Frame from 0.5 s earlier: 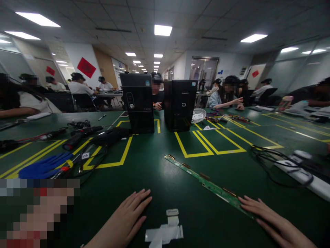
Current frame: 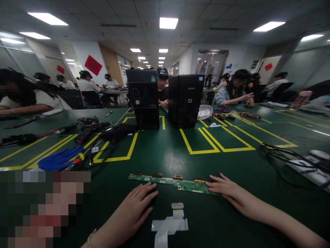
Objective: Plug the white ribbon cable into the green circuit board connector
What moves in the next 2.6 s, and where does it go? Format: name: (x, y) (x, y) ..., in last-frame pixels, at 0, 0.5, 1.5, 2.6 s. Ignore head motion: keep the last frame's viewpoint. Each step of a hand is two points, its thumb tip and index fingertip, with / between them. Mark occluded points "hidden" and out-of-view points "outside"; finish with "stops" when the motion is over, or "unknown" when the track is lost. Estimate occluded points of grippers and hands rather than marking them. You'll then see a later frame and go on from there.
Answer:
long green circuit board: (173, 183) (156, 186) (162, 186) (161, 186)
white ribbon cable: (170, 224) (180, 220) (177, 206) (177, 206)
left hand: (148, 208)/(160, 194) outside/(185, 219) (198, 247)/(191, 207) (196, 245)/(190, 207)
right hand: (222, 196)/(209, 189) (204, 190)/(190, 186) (202, 197)/(188, 189) (201, 200)/(187, 190)

